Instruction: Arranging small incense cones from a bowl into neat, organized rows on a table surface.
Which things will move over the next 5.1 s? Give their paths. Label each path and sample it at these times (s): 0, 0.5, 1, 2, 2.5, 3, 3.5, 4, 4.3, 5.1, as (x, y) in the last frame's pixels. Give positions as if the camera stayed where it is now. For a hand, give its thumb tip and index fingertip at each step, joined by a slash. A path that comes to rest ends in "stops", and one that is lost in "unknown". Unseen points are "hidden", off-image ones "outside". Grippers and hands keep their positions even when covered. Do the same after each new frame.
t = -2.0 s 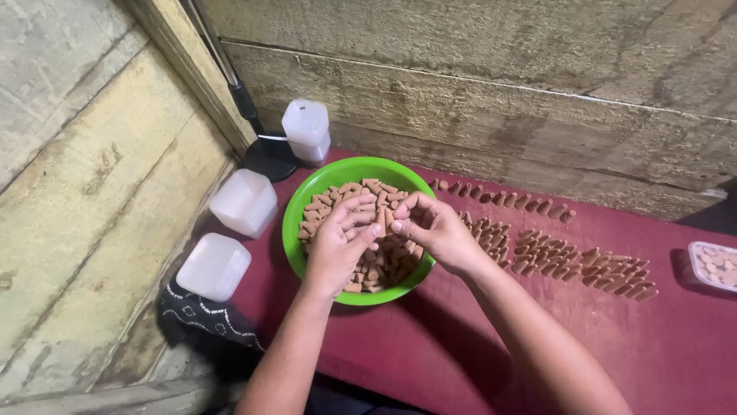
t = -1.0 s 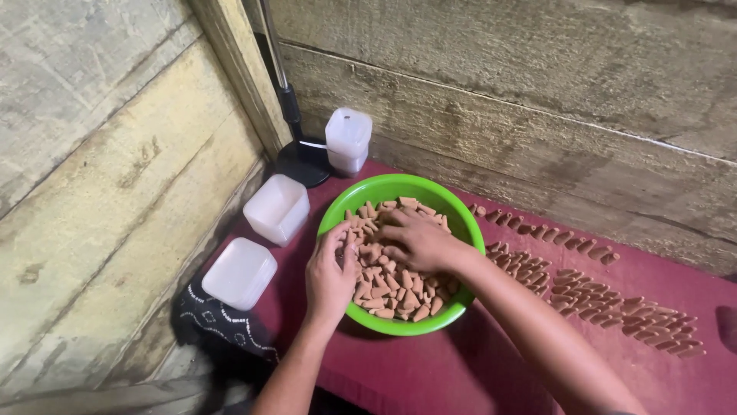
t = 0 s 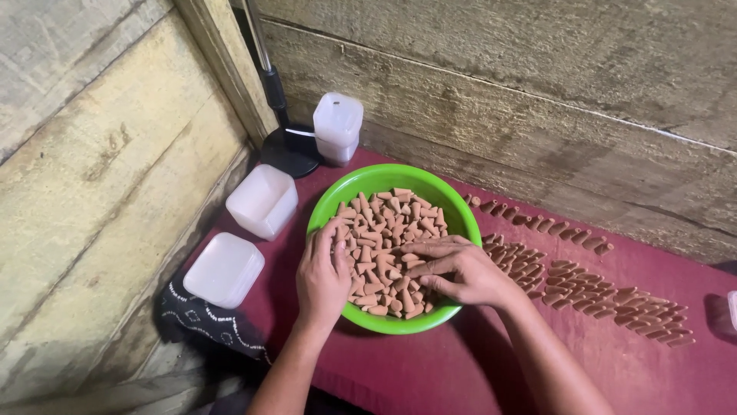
right hand: (420, 281)/(407, 277) (386, 317)/(363, 281) (392, 263)/(390, 247) (396, 204)/(390, 202) (401, 291)/(393, 262) (389, 234)/(390, 220) (378, 235)/(387, 228) (390, 216)/(380, 214) (384, 221)/(374, 212) (372, 242)/(366, 223)

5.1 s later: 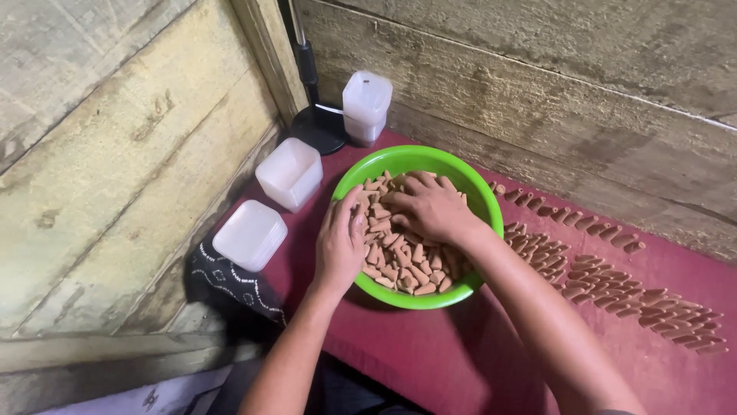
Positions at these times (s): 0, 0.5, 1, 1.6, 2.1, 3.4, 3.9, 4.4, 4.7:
small brown incense cone: hidden hidden (382, 215) (462, 251) (514, 342) hidden hidden hidden hidden
small brown incense cone: hidden hidden (409, 233) (470, 252) (518, 353) hidden hidden hidden hidden
left hand: (357, 214)/(360, 184) (358, 214)/(361, 185) (368, 221)/(366, 189) (459, 254)/(469, 229) (512, 342)/(524, 326) (589, 304)/(591, 299) (590, 307)/(596, 297) (588, 305)/(592, 298) (560, 322)/(546, 318)
right hand: (394, 220)/(389, 202) (404, 243)/(412, 232) (414, 234)/(412, 225) (469, 252)/(464, 240) (519, 345)/(518, 353) (605, 316)/(606, 308) (598, 318)/(606, 311) (596, 319)/(603, 310) (593, 312)/(596, 307)

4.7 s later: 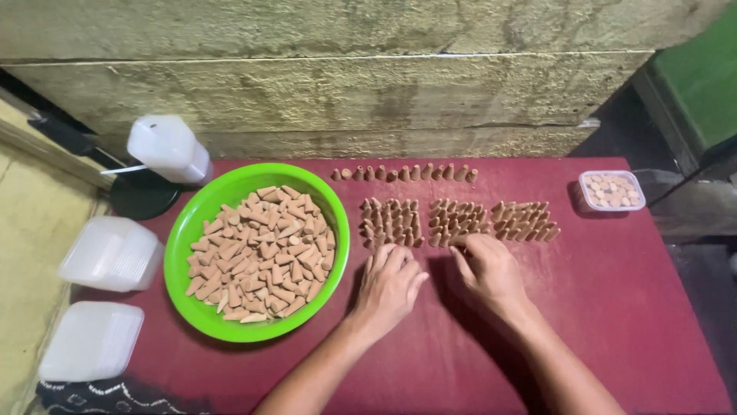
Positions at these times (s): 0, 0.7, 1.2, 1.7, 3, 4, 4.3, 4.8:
left hand: (425, 275)/(414, 277) (316, 287)/(330, 263) (296, 234)/(294, 224) (297, 247)/(305, 233) (281, 213)/(277, 190) (286, 237)/(293, 207) (305, 289)/(327, 255) (229, 287)/(259, 279)
right hand: (450, 252)/(451, 247) (332, 242)/(315, 195) (337, 241)/(320, 194) (337, 240)/(321, 193) (342, 242)/(317, 201) stops

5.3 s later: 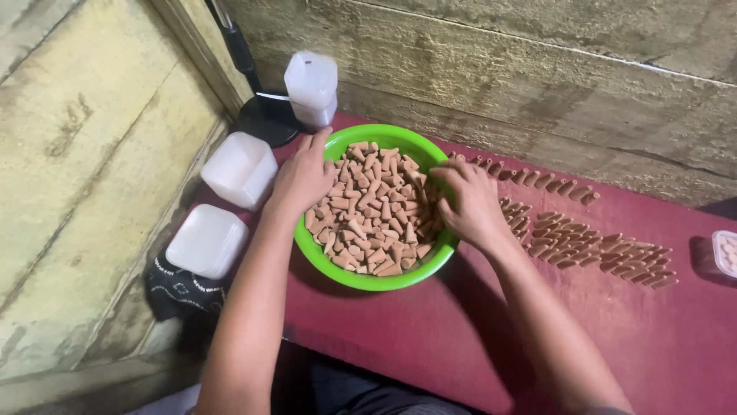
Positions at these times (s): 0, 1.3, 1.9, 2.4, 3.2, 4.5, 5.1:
left hand: (327, 165)/(331, 130) (310, 154)/(322, 147) (313, 150)/(322, 143) (313, 152)/(323, 144) (313, 152)/(325, 146) stops
right hand: (443, 199)/(430, 174) (372, 250)/(360, 220) (326, 251)/(312, 222) (376, 217)/(383, 203) (338, 229)/(338, 212) (346, 172)/(347, 174) (345, 173)/(348, 175)

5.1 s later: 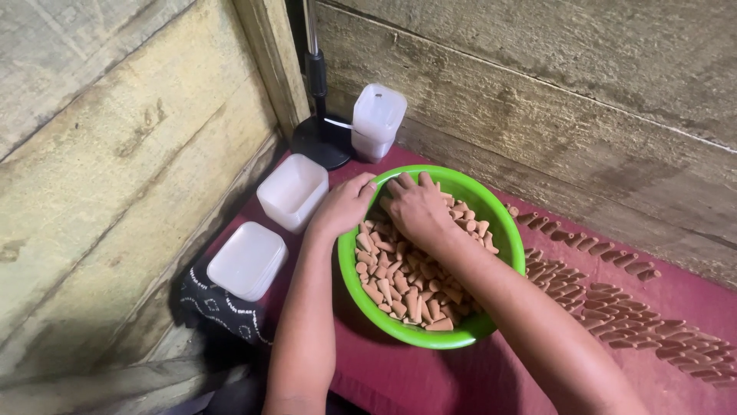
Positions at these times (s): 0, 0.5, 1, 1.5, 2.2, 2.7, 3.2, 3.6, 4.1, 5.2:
small brown incense cone: hidden hidden hidden hidden (441, 205) (520, 212) hidden hidden hidden (520, 210)
right hand: (394, 206)/(396, 207) (388, 213)/(397, 214) (409, 204)/(404, 206) (402, 212)/(400, 211) (447, 203)/(443, 197) (528, 216)/(525, 209) (517, 213)/(518, 211) (510, 214)/(509, 213) (511, 213)/(509, 208) (410, 285)/(420, 231)

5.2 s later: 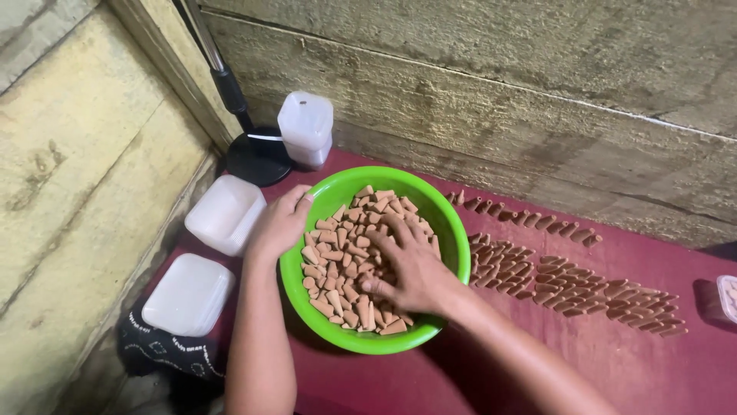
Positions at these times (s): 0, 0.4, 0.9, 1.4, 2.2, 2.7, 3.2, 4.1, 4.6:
left hand: (310, 198)/(318, 193) (311, 197)/(319, 192) (309, 198)/(319, 193) (307, 199)/(317, 193) (309, 199)/(314, 190) (437, 295)/(439, 256) (359, 279)/(375, 262) (405, 301)/(405, 294) (362, 265)/(371, 256)
right hand: (358, 293)/(364, 235) (346, 250)/(334, 218) (420, 290)/(417, 276) (380, 284)/(358, 253) (459, 231)/(442, 221) (471, 225)/(458, 196) (471, 225)/(458, 197) (470, 224)/(454, 199) (467, 228)/(448, 204)

